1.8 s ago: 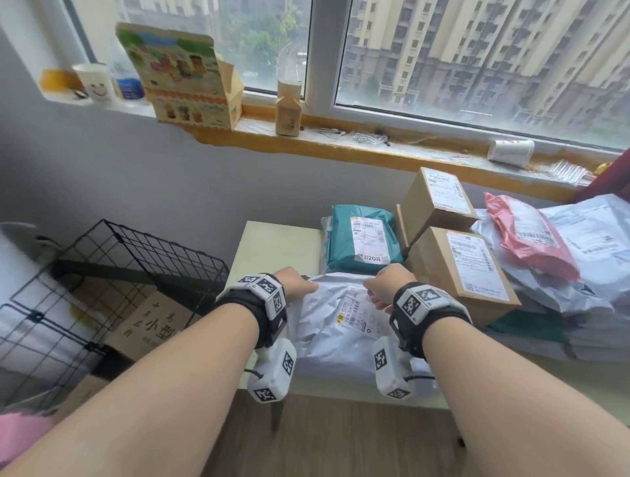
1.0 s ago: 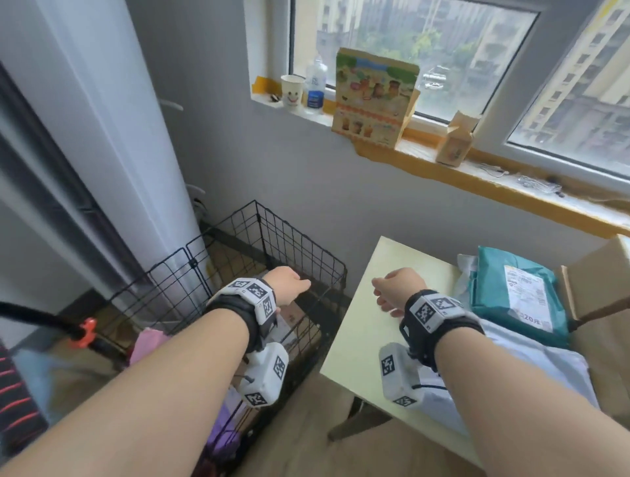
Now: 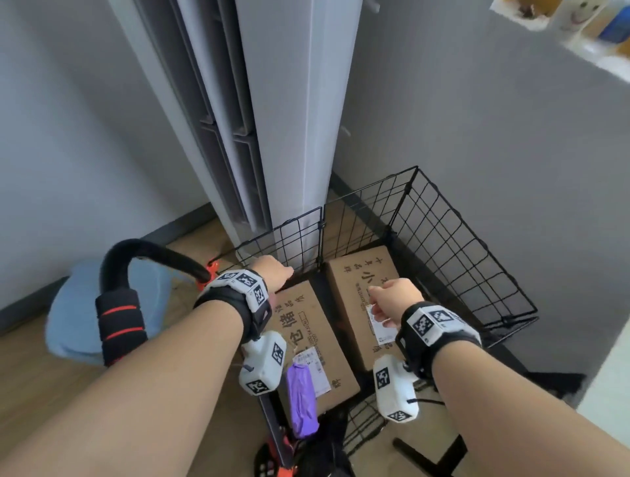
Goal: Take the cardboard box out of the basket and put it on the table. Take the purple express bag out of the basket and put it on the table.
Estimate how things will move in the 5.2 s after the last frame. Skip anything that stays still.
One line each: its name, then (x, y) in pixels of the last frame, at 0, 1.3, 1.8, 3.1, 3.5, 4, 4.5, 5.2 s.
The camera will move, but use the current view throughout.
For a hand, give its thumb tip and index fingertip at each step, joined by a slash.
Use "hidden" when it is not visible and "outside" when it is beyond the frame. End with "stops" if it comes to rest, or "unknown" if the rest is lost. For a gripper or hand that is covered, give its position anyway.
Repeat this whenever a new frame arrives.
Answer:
small cardboard box: hidden (289, 354) (309, 330) outside outside outside outside outside
left hand: (289, 271)/(281, 280) (281, 341)/(277, 344) (305, 296)/(300, 315) outside outside outside outside outside
right hand: (370, 290)/(371, 303) (293, 335)/(296, 342) (320, 310)/(324, 322) outside unknown

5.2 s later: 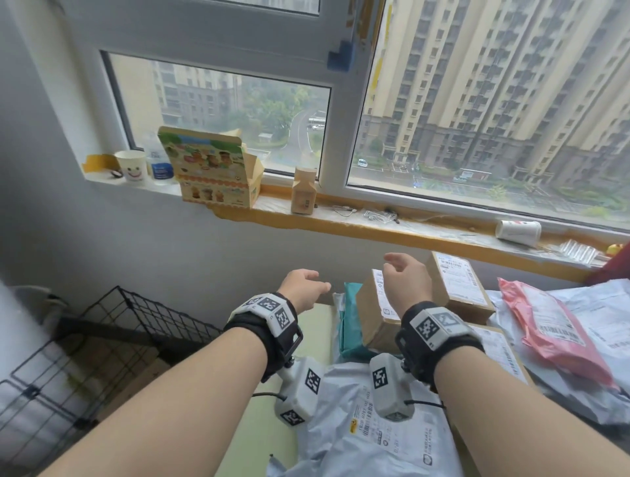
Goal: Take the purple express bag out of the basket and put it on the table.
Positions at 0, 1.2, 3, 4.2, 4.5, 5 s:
purple express bag: outside outside outside outside (57, 436) (6, 365)
left hand: (327, 286)/(317, 274) (17, 352)/(29, 342) outside outside (27, 453)/(27, 468) (8, 367)/(18, 368)
right hand: (391, 264)/(384, 254) (125, 305)/(99, 316) outside (118, 462)/(113, 474) (118, 403)/(100, 410) (94, 361)/(71, 365)

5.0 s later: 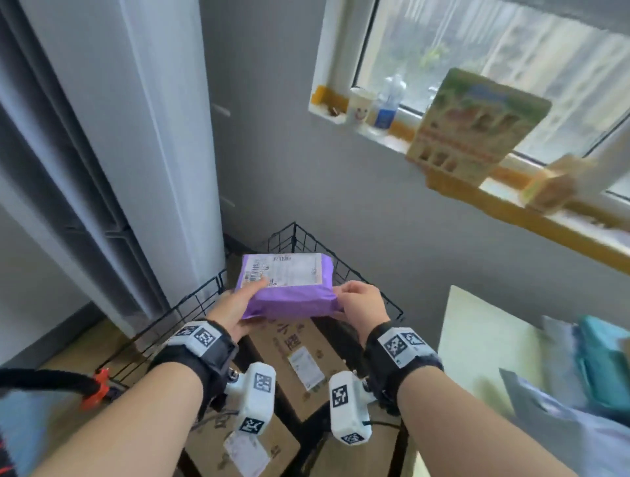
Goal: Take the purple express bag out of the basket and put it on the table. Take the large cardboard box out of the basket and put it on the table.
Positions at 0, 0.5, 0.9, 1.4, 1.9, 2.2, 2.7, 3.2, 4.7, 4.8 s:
purple express bag: (287, 285) (491, 317) outside outside outside outside outside outside hidden hidden
left hand: (269, 282)/(267, 284) (479, 283)/(446, 271) outside outside outside outside outside outside (271, 323)/(277, 324) (244, 325)/(250, 323)
right hand: (335, 304)/(328, 304) (501, 301)/(507, 291) outside outside outside outside outside outside (356, 297)/(358, 308) (330, 297)/(332, 305)

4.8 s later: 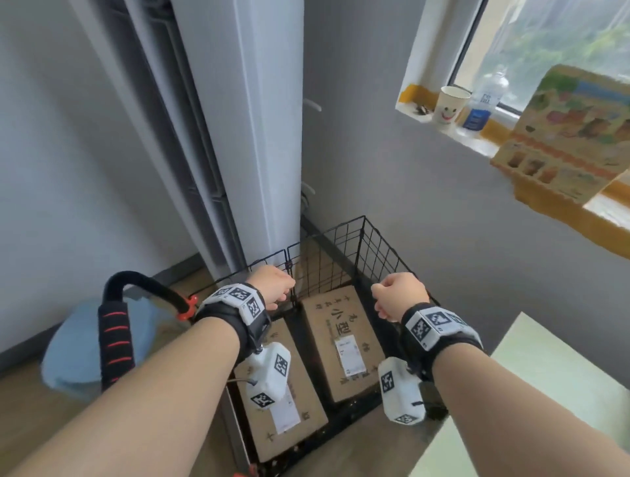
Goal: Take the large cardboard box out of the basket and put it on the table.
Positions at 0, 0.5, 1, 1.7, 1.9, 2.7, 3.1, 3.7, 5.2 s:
large printed cardboard box: (343, 340) (343, 340) (343, 340) (343, 340) (341, 322) (341, 323) (341, 315) (345, 287) (551, 430)
left hand: (290, 287)/(295, 286) (270, 303)/(271, 307) (300, 323)/(300, 324) (322, 332)/(323, 333) (329, 332)/(324, 338) (332, 321)/(311, 333) (327, 322)/(310, 328) (323, 290)/(305, 287) (506, 376)/(475, 341)
right hand: (371, 285)/(371, 292) (344, 303)/(342, 309) (354, 315)/(352, 322) (364, 328)/(364, 332) (366, 330)/(370, 333) (358, 323)/(375, 331) (364, 316)/(379, 324) (372, 288)/(380, 290) outside

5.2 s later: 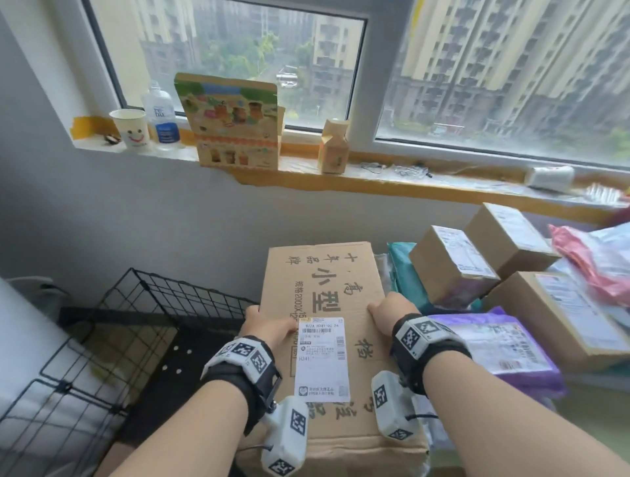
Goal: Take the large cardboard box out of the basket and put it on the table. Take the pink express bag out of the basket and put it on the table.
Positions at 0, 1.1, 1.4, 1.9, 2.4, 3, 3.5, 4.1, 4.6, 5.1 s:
large printed cardboard box: (327, 339) (339, 337) (337, 339) (321, 305) stops
left hand: (295, 324)/(268, 314) (316, 322)/(282, 308) (311, 319)/(266, 302) (288, 307)/(245, 293) (212, 312)/(187, 302) (49, 379)/(28, 372) outside outside outside outside
right hand: (375, 306)/(380, 311) (391, 298)/(396, 279) (381, 292)/(387, 275) (366, 284)/(364, 274) (306, 285)/(303, 286) (163, 317)/(165, 314) (63, 366)/(65, 368) (38, 455)/(45, 453) outside outside

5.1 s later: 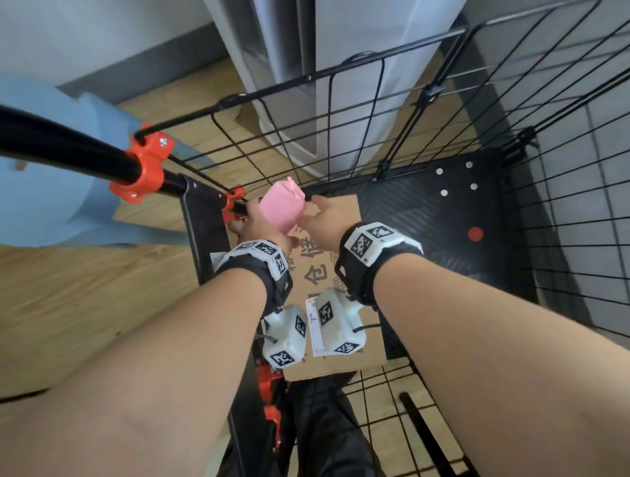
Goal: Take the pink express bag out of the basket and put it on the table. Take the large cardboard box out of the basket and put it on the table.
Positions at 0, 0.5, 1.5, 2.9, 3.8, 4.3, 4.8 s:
pink express bag: (282, 206) (335, 219) hidden hidden hidden hidden hidden
left hand: (293, 240)/(256, 204) (332, 248)/(308, 213) unknown
right hand: (299, 217)/(310, 200) (400, 202)/(396, 217) unknown

